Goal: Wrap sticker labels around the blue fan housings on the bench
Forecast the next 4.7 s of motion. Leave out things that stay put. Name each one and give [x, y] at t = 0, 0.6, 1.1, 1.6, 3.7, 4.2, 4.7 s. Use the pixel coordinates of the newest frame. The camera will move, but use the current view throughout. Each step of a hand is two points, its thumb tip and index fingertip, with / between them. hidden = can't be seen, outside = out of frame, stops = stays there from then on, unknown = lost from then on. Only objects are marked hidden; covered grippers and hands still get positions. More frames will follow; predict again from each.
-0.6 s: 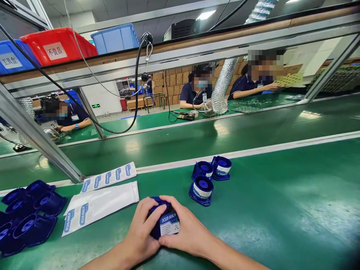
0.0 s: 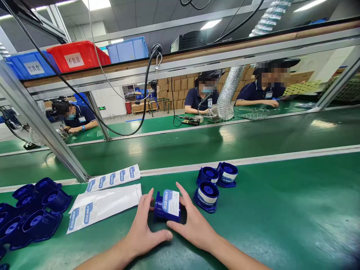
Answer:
blue fan housing: [167, 205] [163, 216] [162, 220] [162, 223] hidden hidden [165, 228]
left hand: [170, 236]/[153, 190] [165, 235]/[159, 202] [163, 231]/[159, 211] [165, 234]/[159, 214] unknown
right hand: [172, 223]/[176, 184] [170, 232]/[162, 207] [167, 233]/[161, 207] [167, 233]/[161, 209] unknown

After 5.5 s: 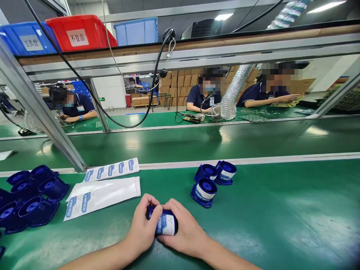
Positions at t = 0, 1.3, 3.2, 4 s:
blue fan housing: [163, 222] [161, 223] [161, 224] [163, 212]
left hand: [159, 204]/[157, 207] [155, 205]/[157, 204] [157, 203]/[161, 206] [149, 199]/[154, 186]
right hand: [163, 236]/[159, 213] [155, 238]/[155, 216] [169, 232]/[164, 214] [174, 215]/[163, 188]

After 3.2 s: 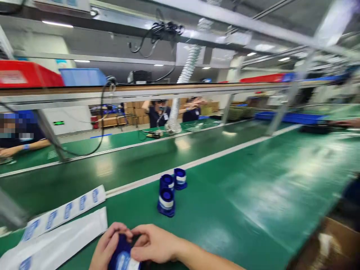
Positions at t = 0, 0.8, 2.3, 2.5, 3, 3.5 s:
blue fan housing: [124, 256] [126, 240] [125, 238] [127, 237] [125, 237] [124, 238]
left hand: [117, 232]/[125, 235] [110, 231]/[118, 213] [123, 237]/[126, 220] [125, 239]/[126, 220] [137, 255]/[119, 213] [138, 261]/[118, 216]
right hand: [131, 263]/[130, 242] [134, 239]/[125, 212] [125, 240]/[126, 223] [127, 235]/[128, 221] unknown

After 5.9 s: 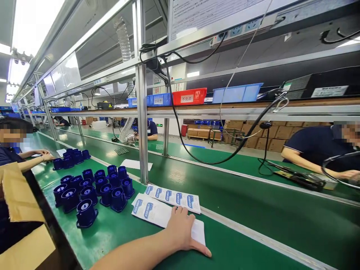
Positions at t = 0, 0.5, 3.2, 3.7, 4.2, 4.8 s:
blue fan housing: [118, 199] [118, 199] hidden outside outside outside
blue and white sticker label: [151, 211] [151, 211] hidden [259, 253] [253, 251] [251, 249]
left hand: [216, 259]/[194, 222] [202, 233]/[195, 221] unknown

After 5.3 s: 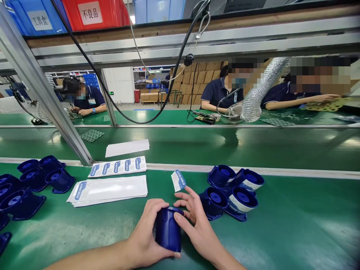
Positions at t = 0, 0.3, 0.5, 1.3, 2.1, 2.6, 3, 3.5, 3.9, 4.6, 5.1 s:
blue fan housing: [169, 229] [171, 227] [175, 232] [161, 209] [163, 213] stops
blue and white sticker label: [178, 180] [178, 181] [175, 180] [175, 199] [179, 216] stops
left hand: [183, 264]/[169, 206] [177, 266]/[163, 201] outside/[169, 206] [167, 221]/[157, 191] [170, 231]/[162, 193] [175, 241]/[163, 194] stops
right hand: [177, 209]/[183, 189] [184, 209]/[184, 188] [176, 214]/[181, 189] [172, 239]/[186, 204] [181, 208]/[188, 215] stops

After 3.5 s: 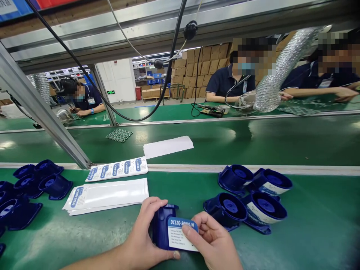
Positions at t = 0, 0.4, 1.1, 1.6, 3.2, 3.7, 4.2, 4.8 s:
blue fan housing: [165, 227] [165, 227] [165, 228] [165, 227] [164, 227] [164, 227] [163, 225] [174, 237]
blue and white sticker label: [183, 233] [182, 234] [182, 234] [183, 233] hidden [181, 233] [178, 230] [186, 246]
left hand: [181, 262]/[167, 203] [182, 263]/[167, 204] [182, 262]/[167, 204] [182, 262]/[167, 204] [180, 262]/[166, 204] [182, 262]/[167, 204] [180, 253]/[164, 203] [173, 245]/[179, 224]

